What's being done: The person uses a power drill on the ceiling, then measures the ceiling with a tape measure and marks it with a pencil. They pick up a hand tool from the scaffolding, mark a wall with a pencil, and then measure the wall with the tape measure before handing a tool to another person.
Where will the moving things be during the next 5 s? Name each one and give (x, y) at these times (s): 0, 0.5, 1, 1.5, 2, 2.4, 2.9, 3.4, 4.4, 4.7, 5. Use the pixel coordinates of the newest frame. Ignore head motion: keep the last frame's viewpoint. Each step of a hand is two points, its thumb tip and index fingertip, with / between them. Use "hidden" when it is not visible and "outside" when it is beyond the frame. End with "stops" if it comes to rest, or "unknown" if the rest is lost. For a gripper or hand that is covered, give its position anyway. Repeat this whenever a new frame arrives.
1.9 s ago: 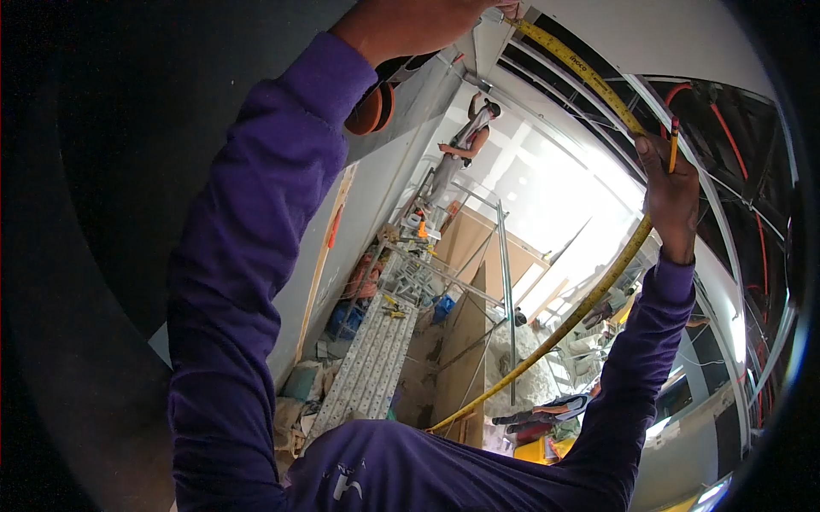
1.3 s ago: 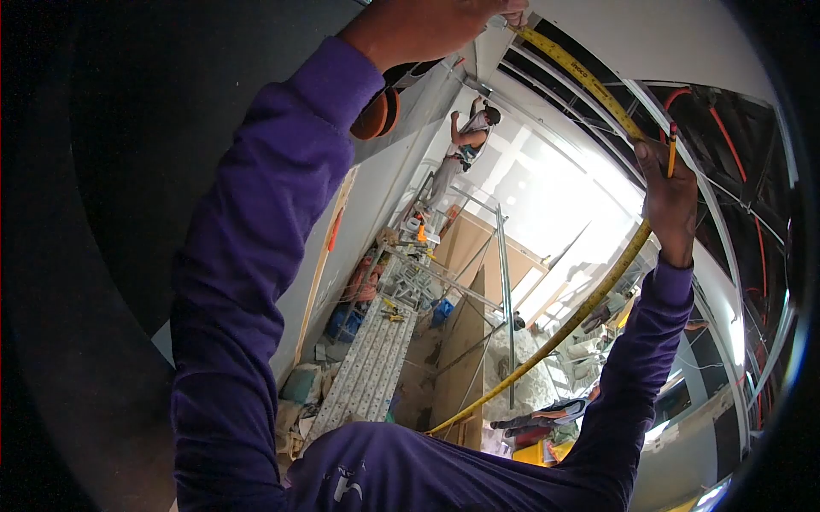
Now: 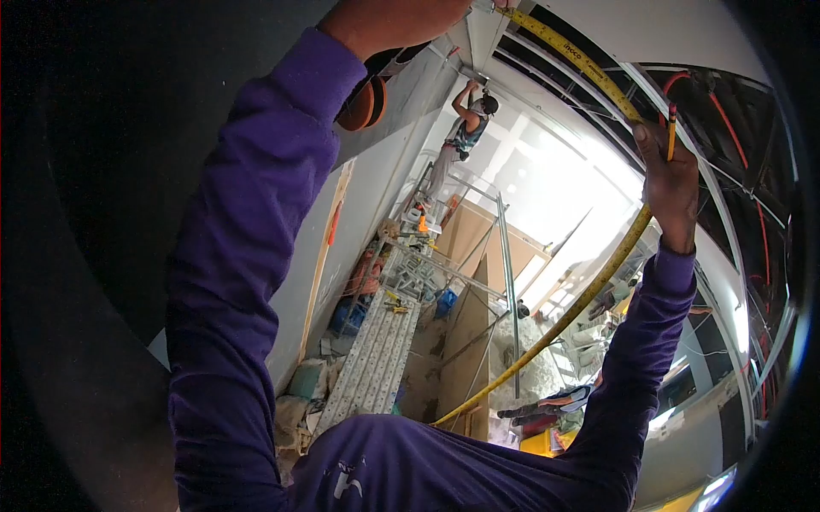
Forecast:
yellow tape measure: (637, 230) (636, 230) (638, 234) (558, 277) (474, 304) (465, 381) (447, 420) hidden hidden hidden hidden
black and orange chalk line reel: (372, 90) (372, 89) (367, 106) (415, 163) (464, 233) (451, 260) (375, 314) (409, 335) (430, 313) (461, 299) (486, 284)
orange pencil: (671, 134) (671, 133) (670, 134) (588, 258) (480, 350) hidden hidden hidden hidden (492, 304) (511, 298)
left hand: outside outside outside (526, 78)/(502, 88) (515, 148)/(499, 159) (481, 177)/(469, 188) (384, 256)/(390, 261) (411, 300)/(414, 303) (426, 274)/(430, 278) (454, 253)/(457, 261) (468, 245)/(473, 257)
right hand: (638, 129)/(634, 126) (639, 130)/(633, 126) (639, 131)/(635, 126) (578, 251)/(570, 249) (468, 359)/(469, 352) (435, 430)/(429, 434) (446, 431)/(443, 433) (448, 419)/(446, 422) (469, 380)/(474, 387) (494, 306)/(484, 296) (506, 298)/(493, 290)

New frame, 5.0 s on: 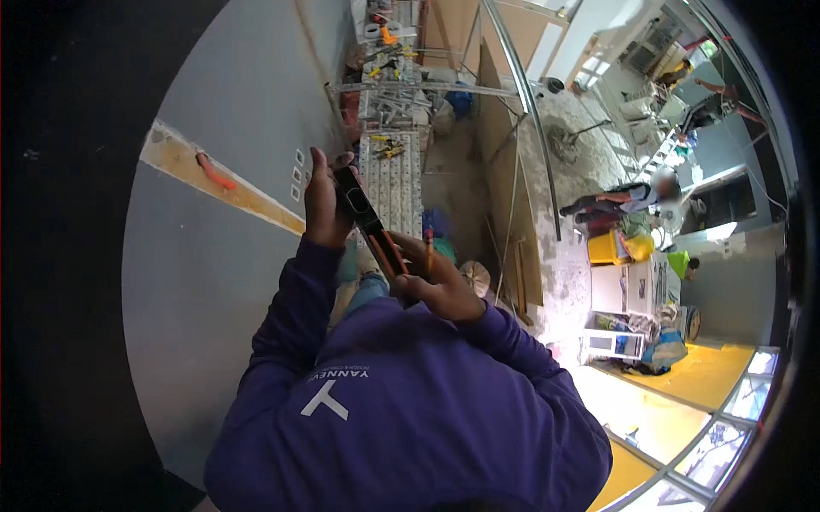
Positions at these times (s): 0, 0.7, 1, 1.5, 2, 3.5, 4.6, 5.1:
black and orange chalk line reel: (372, 230) (380, 303) (389, 293) (382, 277) (371, 314) (402, 294) (474, 265) (451, 304)
orange pencil: (429, 253) (419, 287) (414, 245) (414, 242) (392, 271) (438, 263) (413, 336) (501, 281)
left hand: (319, 152)/(349, 159) (402, 211)/(411, 220) (399, 233)/(401, 232) (388, 237)/(392, 216) (399, 229)/(414, 214) (419, 225)/(424, 202) (481, 259)/(488, 234) (469, 262)/(483, 240)
right hand: (401, 280)/(393, 235) (398, 287)/(392, 246) (382, 254)/(375, 215) (379, 252)/(372, 225) (373, 287)/(360, 255) (413, 281)/(420, 230) (436, 306)/(447, 248) (444, 300)/(453, 245)

